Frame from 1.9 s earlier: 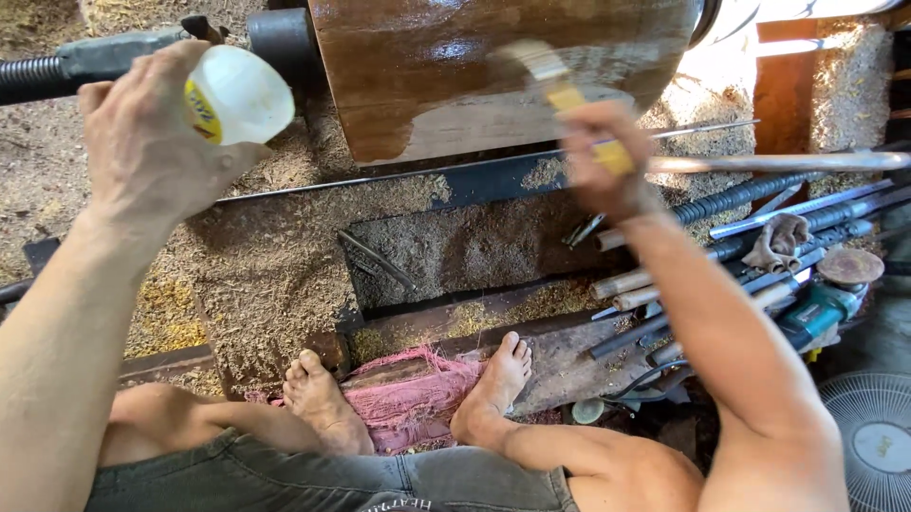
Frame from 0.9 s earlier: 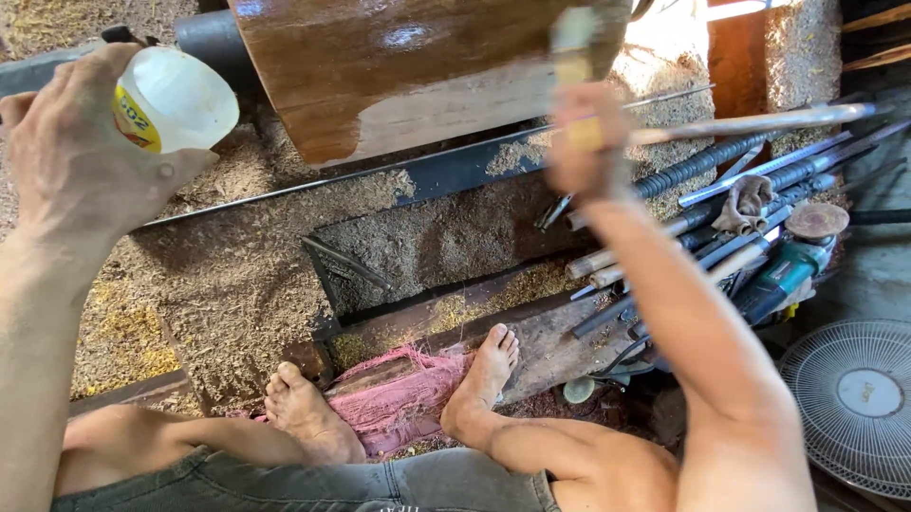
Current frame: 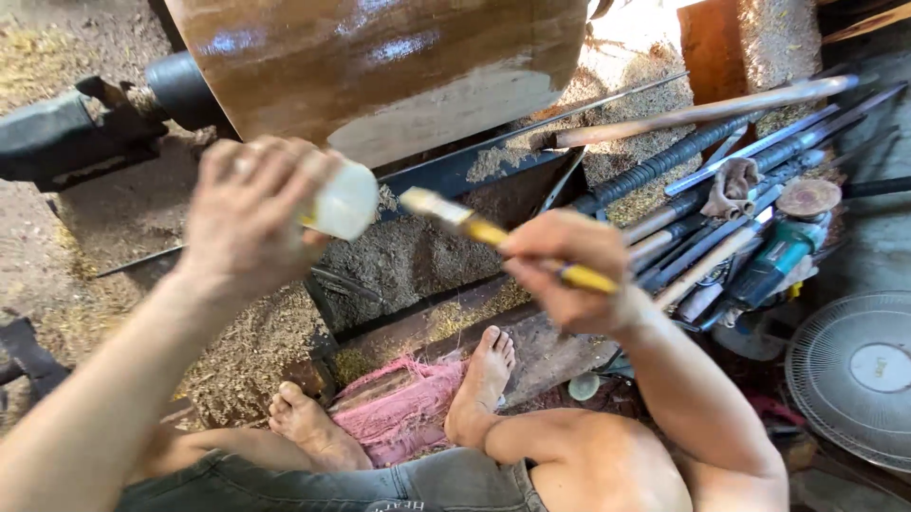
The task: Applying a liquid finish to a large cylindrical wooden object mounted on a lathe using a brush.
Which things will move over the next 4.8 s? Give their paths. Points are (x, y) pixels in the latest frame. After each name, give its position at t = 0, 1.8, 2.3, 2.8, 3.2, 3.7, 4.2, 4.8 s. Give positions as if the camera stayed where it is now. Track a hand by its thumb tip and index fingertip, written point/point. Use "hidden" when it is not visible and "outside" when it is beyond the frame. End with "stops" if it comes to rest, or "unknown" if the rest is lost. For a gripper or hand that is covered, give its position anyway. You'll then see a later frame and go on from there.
white plastic cup with yellow label: (339, 196) hidden hidden hidden (138, 141) (106, 160) (129, 155) (138, 154)
yellow-handled paintbrush: (498, 238) (431, 188) (572, 134) (551, 114) (400, 186) (608, 83) (373, 183) (436, 162)
right hand: (518, 259)/(515, 246) (449, 213)/(441, 205) (558, 156)/(559, 158) (554, 134)/(554, 129) (421, 219)/(408, 214) (602, 98)/(601, 102) (408, 201)/(389, 201) (443, 201)/(440, 206)

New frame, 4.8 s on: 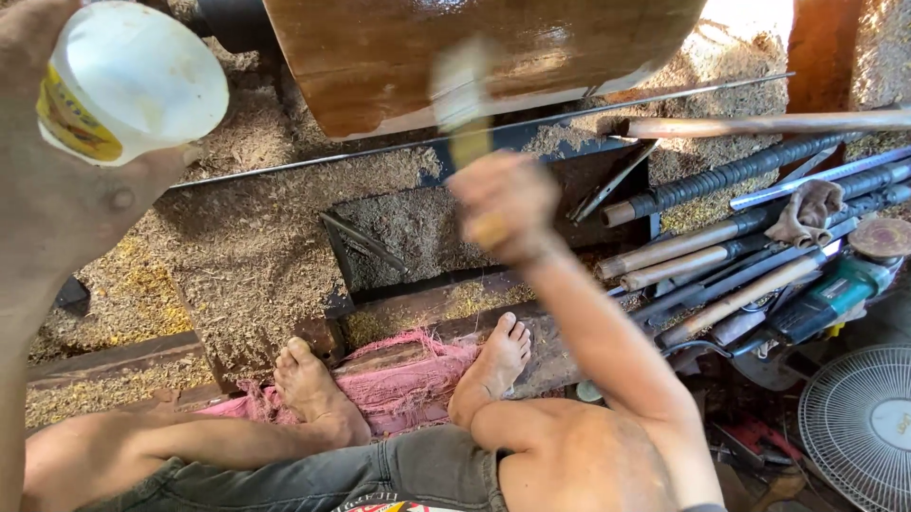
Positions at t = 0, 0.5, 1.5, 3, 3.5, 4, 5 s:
white plastic cup with yellow label: (131, 85) (173, 94) (188, 91) hidden hidden (217, 71) outside
yellow-handled paintbrush: (471, 142) (457, 166) (548, 148) (563, 140) (749, 93) (673, 114) (599, 143)
left hand: (201, 155)/(103, 21) (192, 154)/(119, 53) (200, 147)/(139, 57) unknown
right hand: (471, 186)/(467, 191) (489, 199)/(479, 194) (522, 184)/(528, 180) (567, 166)/(566, 164) (752, 95)/(742, 88) (696, 125)/(681, 120) (614, 137)/(615, 135)

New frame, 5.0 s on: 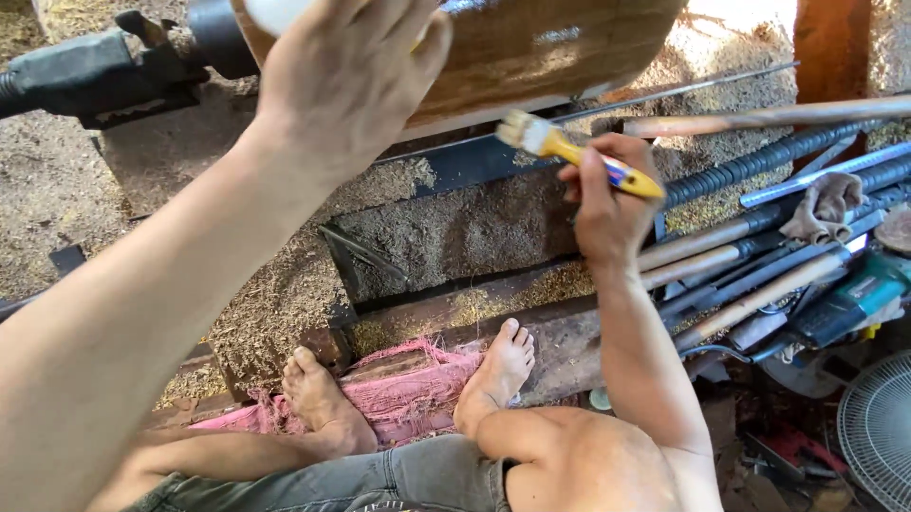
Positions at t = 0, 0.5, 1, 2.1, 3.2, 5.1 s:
white plastic cup with yellow label: (278, 11) hidden hidden (209, 74) (64, 145) (84, 157)
yellow-handled paintbrush: (576, 155) (504, 140) (493, 139) (458, 61) (554, 174) (583, 122)
right hand: (591, 148)/(593, 146) (519, 128)/(518, 130) (501, 123)/(500, 127) (460, 90)/(452, 84) (539, 173)/(540, 172) (578, 134)/(584, 124)

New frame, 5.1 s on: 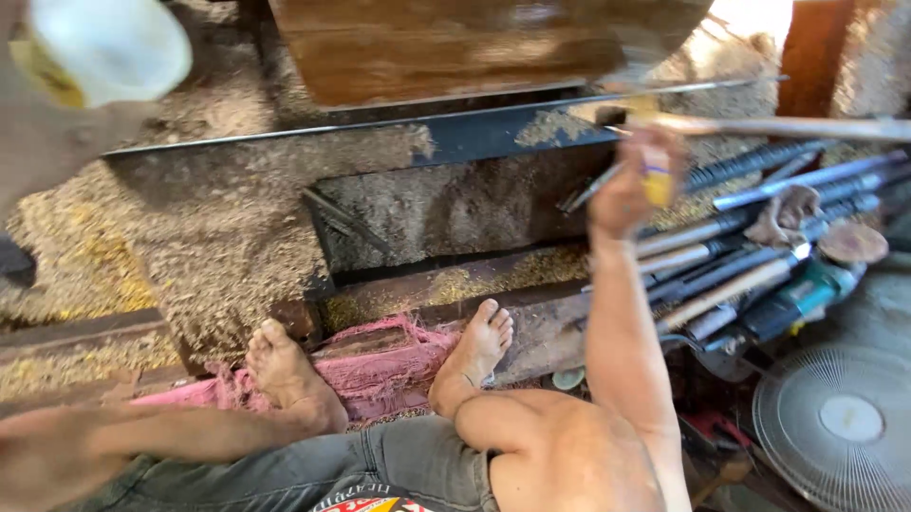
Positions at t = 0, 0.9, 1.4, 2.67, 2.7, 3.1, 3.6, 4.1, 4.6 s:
white plastic cup with yellow label: (102, 54) (305, 77) (306, 78) (264, 94) (263, 93) (258, 96) (262, 83) (224, 84) (232, 93)
yellow-handled paintbrush: (648, 128) (726, 132) (730, 126) (757, 150) (756, 147) (806, 121) (592, 163) (662, 206) (743, 160)
left hand: (112, 126)/(48, 50) (334, 114)/(260, 35) (332, 113)/(268, 35) (277, 145)/(219, 39) (278, 146)/(221, 40) (277, 150)/(219, 41) (277, 137)/(218, 30) (242, 140)/(171, 26) (246, 151)/(189, 40)
right hand: (640, 139)/(647, 130) (754, 144)/(726, 142) (757, 125)/(723, 137) (781, 153)/(766, 154) (787, 148)/(772, 150) (864, 155)/(831, 148) (576, 201)/(581, 190) (660, 178)/(664, 174) (727, 202)/(733, 188)

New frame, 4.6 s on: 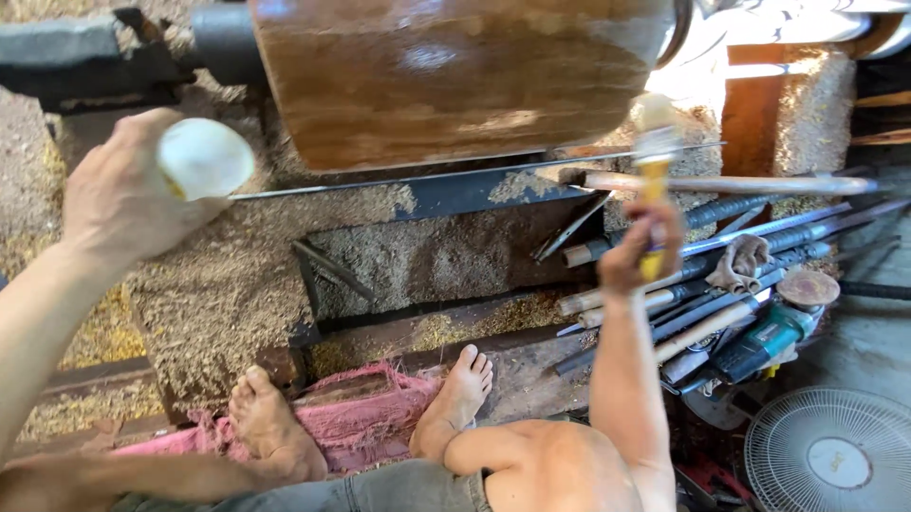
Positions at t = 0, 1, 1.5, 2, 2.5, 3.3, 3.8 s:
white plastic cup with yellow label: (205, 159) outside outside outside outside (136, 132) (244, 142)
yellow-handled paintbrush: (653, 182) hidden hidden outside outside (566, 119) (771, 116)
large wooden cylinder: (463, 74) outside outside (468, 26) (469, 33) (420, 14) (420, 14)
left hand: (219, 210)/(164, 117) outside outside outside outside (178, 181)/(46, 66) (260, 206)/(202, 58)
right hand: (647, 218)/(650, 206) (635, 19)/(610, 4) (629, 19)/outside outside outside (554, 151)/(547, 146) (750, 143)/(734, 164)

